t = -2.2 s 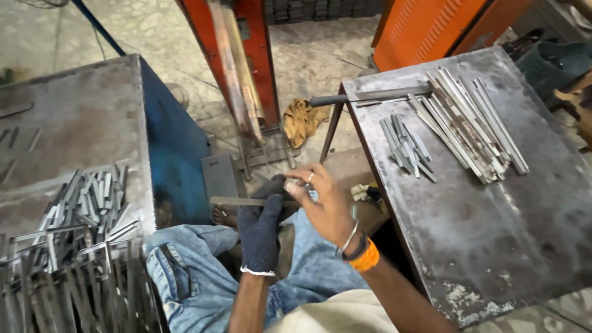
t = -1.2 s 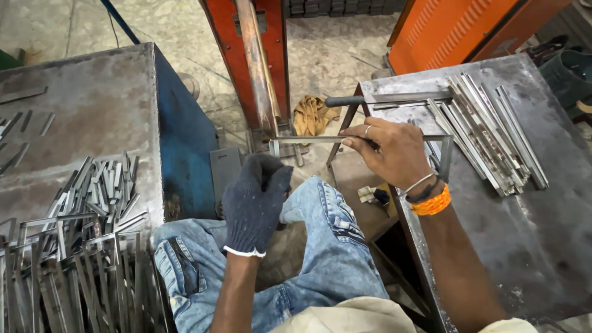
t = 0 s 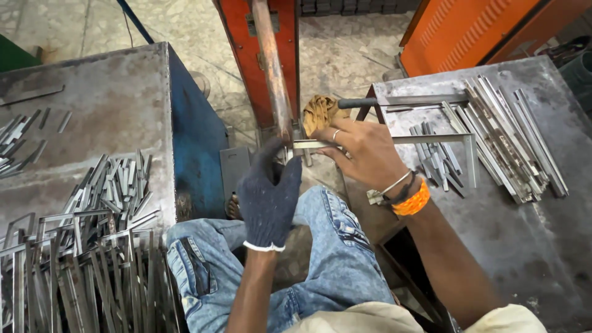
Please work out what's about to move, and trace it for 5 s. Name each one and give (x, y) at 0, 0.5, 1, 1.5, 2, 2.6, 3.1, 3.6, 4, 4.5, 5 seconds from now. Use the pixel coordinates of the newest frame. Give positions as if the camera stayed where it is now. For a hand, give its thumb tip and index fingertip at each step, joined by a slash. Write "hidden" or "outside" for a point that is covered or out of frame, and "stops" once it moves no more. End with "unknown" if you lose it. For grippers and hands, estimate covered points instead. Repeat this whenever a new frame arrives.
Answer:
long metal strip with angled end (frame piece): (381, 141) (382, 136) (388, 143) (329, 190) (260, 194) (265, 202) (231, 213) (247, 231) (259, 235) stops
short metal strip: (288, 154) (286, 150) (293, 156) (254, 221) (209, 140) (229, 135) (199, 135) (243, 138) (256, 144) stops
long metal strip: hidden hidden hidden hidden (459, 138) (467, 144) (473, 151) (329, 223) (312, 227) stops
left hand: (295, 161)/(273, 138) (290, 151)/(285, 141) (298, 156)/(287, 142) (313, 196)/(329, 189) (267, 195)/(264, 183) (270, 198)/(261, 181) (231, 207)/(230, 193) (248, 222)/(229, 191) (261, 225)/(247, 197) (261, 225)/(248, 198) (261, 227)/(252, 202)
right hand: (320, 152)/(318, 137) (322, 149)/(316, 135) (327, 153)/(319, 136) (356, 164)/(337, 168) (443, 157)/(444, 155) (462, 168)/(470, 163) (463, 170)/(468, 166) (315, 191)/(316, 163) (297, 190)/(298, 163) stops

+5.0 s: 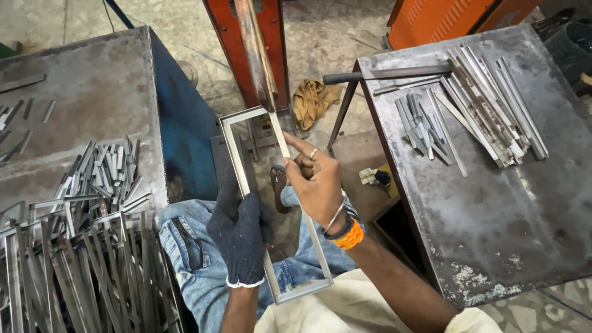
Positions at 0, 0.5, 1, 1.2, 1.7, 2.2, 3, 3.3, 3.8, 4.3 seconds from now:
long metal strip with angled end (frame piece): (250, 207) (292, 199) (357, 140) (362, 142) (365, 143) (333, 169) (223, 205) (209, 194) (207, 189) (193, 192)
short metal strip: (244, 115) (253, 124) (275, 126) (276, 125) (277, 126) (259, 146) (303, 147) (285, 135) (284, 137) (196, 140)
long metal strip: (302, 196) (330, 167) (362, 91) (361, 92) (360, 93) (337, 125) (205, 160) (186, 150) (188, 145) (149, 159)
left hand: (252, 196)/(242, 174) (296, 202)/(278, 180) (285, 129)/(268, 109) (280, 124)/(267, 111) (278, 125)/(269, 109) (301, 156)/(304, 143) (191, 147)/(221, 162) (172, 126)/(206, 153) (177, 123)/(206, 152) (161, 153)/(163, 170)
right hand: (286, 161)/(284, 135) (308, 149)/(302, 126) (313, 112)/(302, 98) (311, 113)/(299, 99) (310, 115)/(300, 102) (292, 122)/(293, 125) (291, 143)/(296, 124) (275, 131)/(278, 111) (279, 137)/(279, 113) (275, 169)/(277, 162)

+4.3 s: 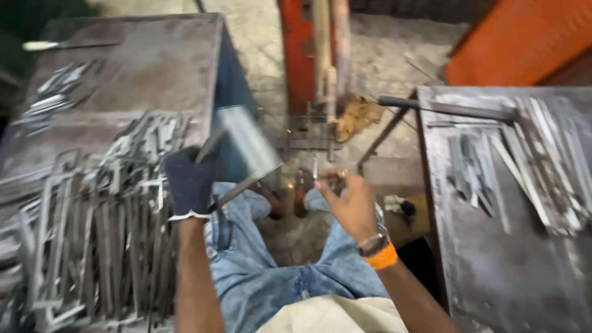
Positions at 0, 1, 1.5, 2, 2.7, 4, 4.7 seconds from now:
long metal strip: (495, 180) (495, 180) (508, 180) (442, 191) (323, 185) (285, 154) (442, 197)
short metal strip: hidden hidden hidden (454, 181) (410, 160) (342, 157) hidden
left hand: (217, 147)/(213, 162) (354, 198)/(353, 190) (394, 206)/(390, 197) (375, 181)/(378, 173) (318, 166)/(309, 164) (306, 141)/(298, 140) (365, 191)/(364, 179)
right hand: (319, 184)/(322, 177) (451, 184)/(451, 182) (493, 189)/(497, 191) (449, 176)/(451, 177) (391, 161)/(399, 146) (339, 154)/(351, 122) (377, 201)/(371, 191)

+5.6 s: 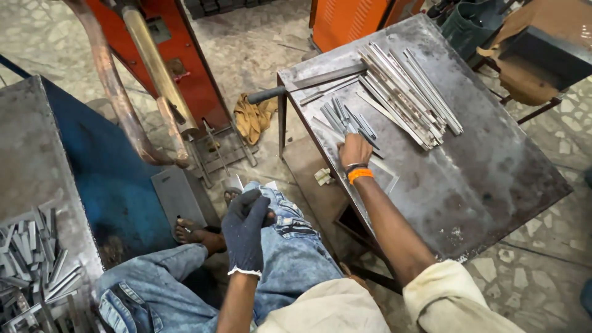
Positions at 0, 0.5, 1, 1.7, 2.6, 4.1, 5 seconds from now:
long metal strip: (355, 148) (358, 153) (294, 192) (254, 131) (259, 122) (182, 227) (180, 240)
short metal strip: (390, 186) (408, 177) (363, 200) (335, 132) (340, 115) (272, 233) (266, 272)
short metal strip: hidden hidden (267, 172) (167, 163) (177, 162) (106, 180) (113, 173)
left hand: (262, 200)/(259, 194) (263, 199)/(265, 195) (270, 181)/(272, 178) (174, 172)/(152, 153) (182, 166)/(169, 151) (163, 207)/(167, 209) (158, 215)/(166, 210)
right hand: (338, 143)/(347, 142) (346, 150)/(351, 148) (283, 199)/(285, 184) (223, 141)/(229, 134) (230, 133)/(234, 128) (376, 124)/(389, 105) (388, 117)/(387, 117)

